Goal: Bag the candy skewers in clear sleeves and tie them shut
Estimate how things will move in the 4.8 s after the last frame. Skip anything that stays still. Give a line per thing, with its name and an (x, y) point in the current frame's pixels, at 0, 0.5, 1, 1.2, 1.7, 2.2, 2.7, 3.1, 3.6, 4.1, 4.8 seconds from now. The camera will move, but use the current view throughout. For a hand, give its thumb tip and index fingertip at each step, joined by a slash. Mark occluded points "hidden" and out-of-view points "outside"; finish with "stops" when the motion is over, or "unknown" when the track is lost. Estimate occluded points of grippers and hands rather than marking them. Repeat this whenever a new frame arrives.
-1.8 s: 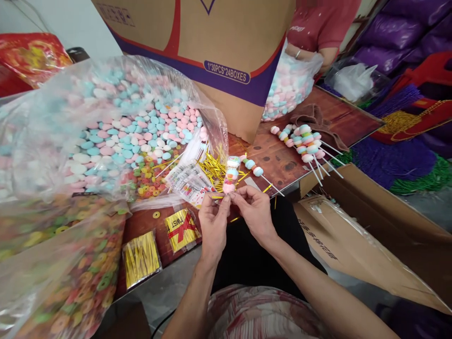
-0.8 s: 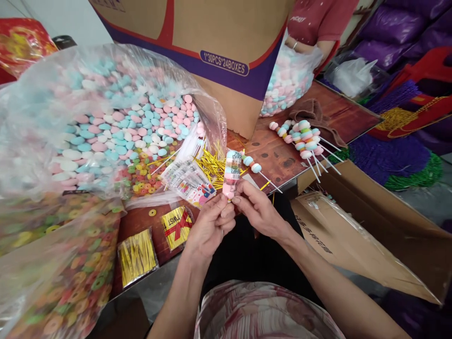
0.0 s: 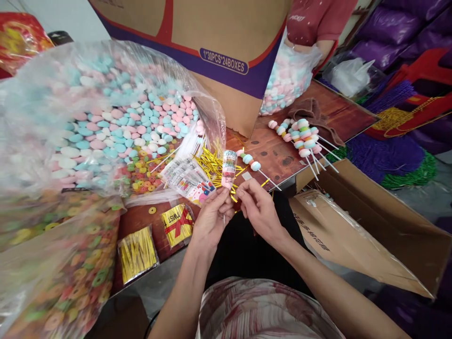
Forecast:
sleeved candy skewer: (229, 170) (235, 166) (248, 178) (258, 176) (343, 191) hidden hidden hidden hidden hidden hidden
bunch of candy skewers: (302, 137) (302, 137) (302, 137) (302, 137) (302, 137) (302, 137) (302, 137) (302, 137) (297, 133) (283, 135) (274, 146)
clear printed sleeve: hidden hidden hidden hidden (192, 179) (228, 187) (245, 187) (256, 176) (250, 177) (249, 179) (240, 165)
gold twist tie: (234, 197) (238, 189) (254, 192) (262, 203) hidden hidden hidden hidden hidden hidden hidden
left hand: (231, 188)/(227, 193) (236, 183)/(238, 185) (250, 189)/(253, 195) (269, 201)/(270, 199) (194, 184)/(193, 186) (227, 186)/(221, 190) (239, 179)/(238, 179) (250, 171)/(243, 177) (237, 169)/(228, 172) (238, 171)/(228, 172) (225, 160)/(219, 170)
right hand: (238, 190)/(237, 196) (244, 193)/(239, 196) (260, 192)/(254, 197) (263, 209)/(257, 214) (342, 180)/(336, 182) (234, 185)/(232, 191) (251, 182)/(254, 193) (271, 170)/(273, 192) (305, 137)/(313, 133) (280, 145)/(292, 135) (286, 168)/(284, 170)

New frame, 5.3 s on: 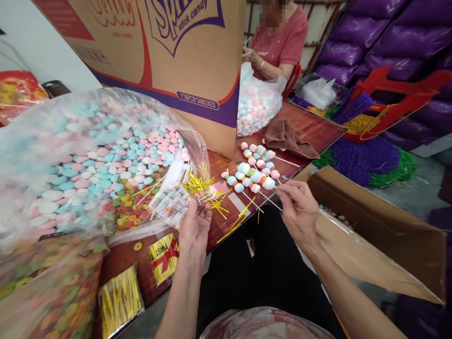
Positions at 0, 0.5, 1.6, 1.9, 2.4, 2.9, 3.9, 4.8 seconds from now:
clear printed sleeve: (211, 192) (213, 199) (214, 205) (213, 206) (212, 212) (219, 214) (192, 213) (210, 200)
pastel candy skewer: (249, 184) (247, 200) (241, 208) (237, 211) (230, 216) (227, 217) (195, 216) (210, 203)
left hand: (193, 194)/(196, 197) (198, 193)/(198, 198) (206, 195)/(208, 199) (202, 197)/(206, 201) (194, 200)/(200, 204) (216, 202)/(221, 205) (215, 232)/(217, 221) (217, 220)/(216, 225)
right hand: (280, 190)/(274, 189) (276, 204)/(269, 203) (269, 213)/(264, 218) (263, 220)/(259, 224) (255, 225)/(253, 232) (246, 227)/(242, 235) (217, 238)/(215, 246) (261, 215)/(253, 217)

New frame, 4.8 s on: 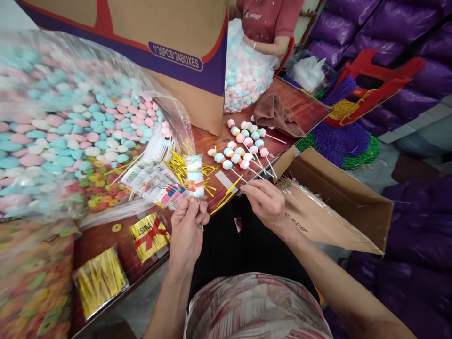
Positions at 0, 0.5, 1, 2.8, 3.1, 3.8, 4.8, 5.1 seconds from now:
clear printed sleeve: (194, 176) (213, 174) (213, 174) (219, 234) (202, 184) hidden hidden hidden
pastel candy skewer: (195, 179) (213, 178) (213, 178) (219, 231) (205, 187) (316, 178) hidden hidden
gold twist tie: (232, 188) (207, 198) (214, 200) (226, 193) (223, 201) hidden hidden hidden
clear printed sleeve: hidden hidden hidden hidden hidden (160, 184) (208, 192) (210, 189)
left hand: (202, 195)/(202, 201) (212, 197)/(207, 198) (211, 194)/(208, 200) (196, 189)/(216, 199) unknown
right hand: (248, 190)/(240, 193) (214, 200)/(217, 200) (215, 194)/(218, 200) (230, 194)/(228, 201) (232, 202)/(222, 204) (320, 172)/(312, 176) (221, 185)/(227, 201) (224, 183)/(232, 200)

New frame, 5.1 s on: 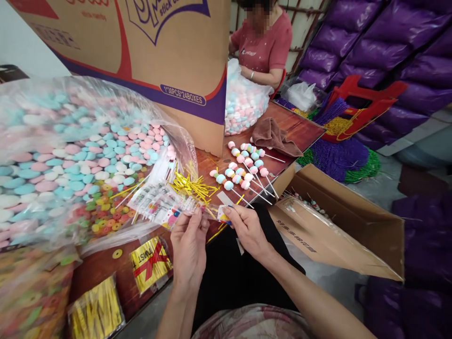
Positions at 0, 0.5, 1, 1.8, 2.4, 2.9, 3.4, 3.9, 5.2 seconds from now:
clear printed sleeve: (212, 213) (203, 207) (198, 200) (202, 210) (204, 208) (200, 209) (138, 233) (159, 209) (207, 197)
pastel candy skewer: hidden (244, 177) (236, 203) (224, 212) (207, 208) (196, 206) (146, 238) (160, 213) (206, 201)
gold twist tie: hidden hidden hidden hidden hidden hidden hidden (206, 200) (206, 222)
left hand: (202, 209)/(201, 212) (187, 201)/(186, 204) (185, 198)/(186, 203) (201, 202)/(201, 205) (209, 205)/(214, 206) (217, 214)/(222, 211) (168, 254)/(176, 238) (172, 227)/(168, 232) (203, 219)/(198, 228)
right hand: (225, 206)/(234, 224) (254, 187)/(253, 190) (262, 211)/(257, 213) (250, 220)/(243, 221) (231, 227)/(219, 225) (222, 230)/(226, 244) (184, 256)/(188, 274) (214, 199)/(210, 201) (209, 219)/(212, 225)

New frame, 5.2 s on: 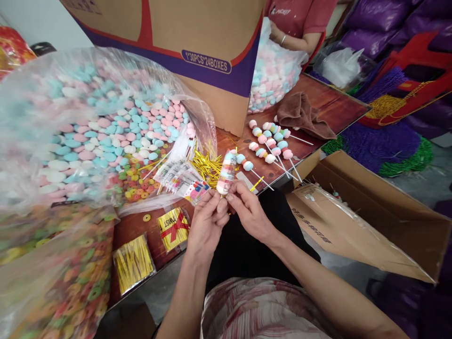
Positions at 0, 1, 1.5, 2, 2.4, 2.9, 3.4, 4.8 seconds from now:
clear printed sleeve: (227, 172) (231, 169) (246, 174) (261, 177) hidden hidden hidden hidden
pastel candy skewer: (227, 176) (230, 173) (247, 177) (263, 181) hidden hidden hidden hidden
gold twist tie: (225, 196) (228, 192) (247, 197) (273, 208) hidden hidden hidden hidden
clear printed sleeve: hidden hidden hidden hidden (186, 178) (190, 183) (221, 188) (215, 181)
left hand: (223, 192)/(218, 201) (229, 192)/(228, 194) (224, 187)/(241, 203) (236, 195)/(239, 198) (189, 185)/(188, 188) (189, 184)/(189, 185) (227, 188)/(230, 192) (207, 175)/(208, 179)
right hand: (229, 193)/(231, 200) (238, 196)/(226, 197) (253, 187)/(250, 195) (281, 204)/(279, 211) (318, 180)/(314, 178) (235, 204)/(231, 204) (235, 181)/(238, 190) (281, 165)/(277, 168)

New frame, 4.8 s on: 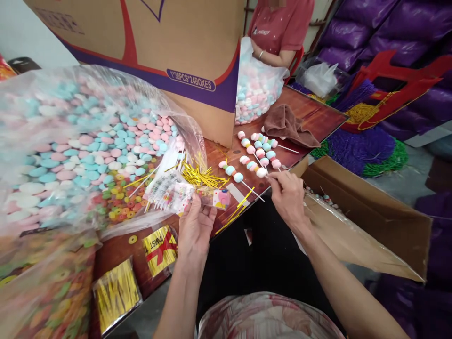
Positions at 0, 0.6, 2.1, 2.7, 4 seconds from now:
pastel candy skewer: (254, 167) (244, 205) (230, 206) (227, 206) (220, 207)
left hand: (198, 191)/(198, 194) (191, 191)/(195, 195) (208, 190)/(212, 190) (210, 192)/(214, 193) (208, 187)/(214, 191)
right hand: (271, 177)/(267, 179) (275, 213)/(269, 213) (250, 215)/(250, 221) (248, 222)/(243, 227) (243, 220)/(237, 226)

